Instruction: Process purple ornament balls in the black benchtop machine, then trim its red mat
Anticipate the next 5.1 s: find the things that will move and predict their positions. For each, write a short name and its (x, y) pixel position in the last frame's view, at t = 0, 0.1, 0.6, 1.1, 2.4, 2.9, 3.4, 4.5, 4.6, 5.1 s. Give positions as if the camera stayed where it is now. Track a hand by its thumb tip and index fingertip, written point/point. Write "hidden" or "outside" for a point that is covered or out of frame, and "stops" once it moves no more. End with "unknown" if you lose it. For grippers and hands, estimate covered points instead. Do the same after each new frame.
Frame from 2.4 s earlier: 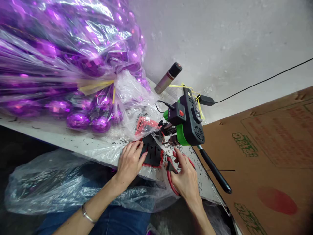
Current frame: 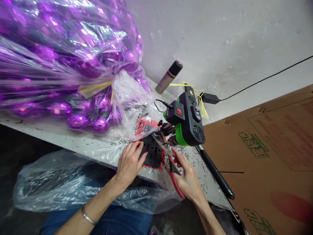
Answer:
red-handled scissors: (171, 160) (176, 167) (172, 163) (170, 162) (175, 166) (171, 161) (174, 166) stops
right hand: (173, 171)/(172, 151) (174, 173)/(172, 154) (172, 170)/(170, 152) (172, 172)/(170, 151) (178, 176)/(173, 155) (170, 172)/(169, 154) (170, 174)/(169, 157) (169, 176)/(169, 157) (169, 177)/(169, 157) (173, 176)/(173, 157)

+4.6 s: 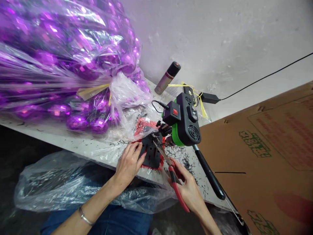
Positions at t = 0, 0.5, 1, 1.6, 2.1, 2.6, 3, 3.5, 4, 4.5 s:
right hand: (168, 177)/(168, 158) (172, 177)/(172, 157) (174, 177)/(171, 157) (172, 176)/(170, 155) (170, 176)/(169, 156) (165, 177)/(166, 158) (165, 174)/(166, 157) (172, 176)/(172, 154) (175, 178)/(174, 154) (176, 178)/(174, 155)

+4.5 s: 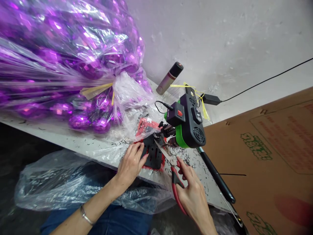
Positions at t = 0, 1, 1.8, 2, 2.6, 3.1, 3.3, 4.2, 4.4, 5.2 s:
right hand: (177, 179)/(175, 155) (177, 181)/(175, 156) (180, 182)/(177, 158) (179, 179)/(177, 157) (176, 183)/(172, 159) (184, 184)/(182, 160) (179, 180)/(177, 157) (182, 180)/(178, 157) (182, 178)/(177, 155) (178, 178)/(173, 155)

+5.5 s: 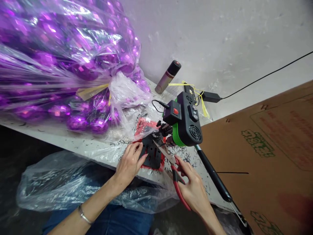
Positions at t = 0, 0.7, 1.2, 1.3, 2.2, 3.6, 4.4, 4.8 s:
red-handled scissors: (174, 166) (175, 168) (175, 169) (171, 161) (175, 165) (165, 169) stops

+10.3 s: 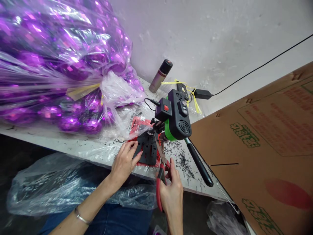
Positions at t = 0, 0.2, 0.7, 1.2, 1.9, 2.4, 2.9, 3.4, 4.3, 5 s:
red-handled scissors: (163, 166) (164, 169) (168, 169) (167, 176) (164, 170) (166, 171) (164, 172) (164, 170) (167, 169) (163, 165)
right hand: (158, 174)/(170, 159) (159, 173)/(170, 159) (162, 175)/(172, 161) (164, 183)/(173, 167) (159, 174)/(170, 161) (160, 176)/(170, 163) (160, 179)/(168, 165) (161, 175)/(171, 162) (165, 177)/(178, 161) (163, 176)/(174, 158)

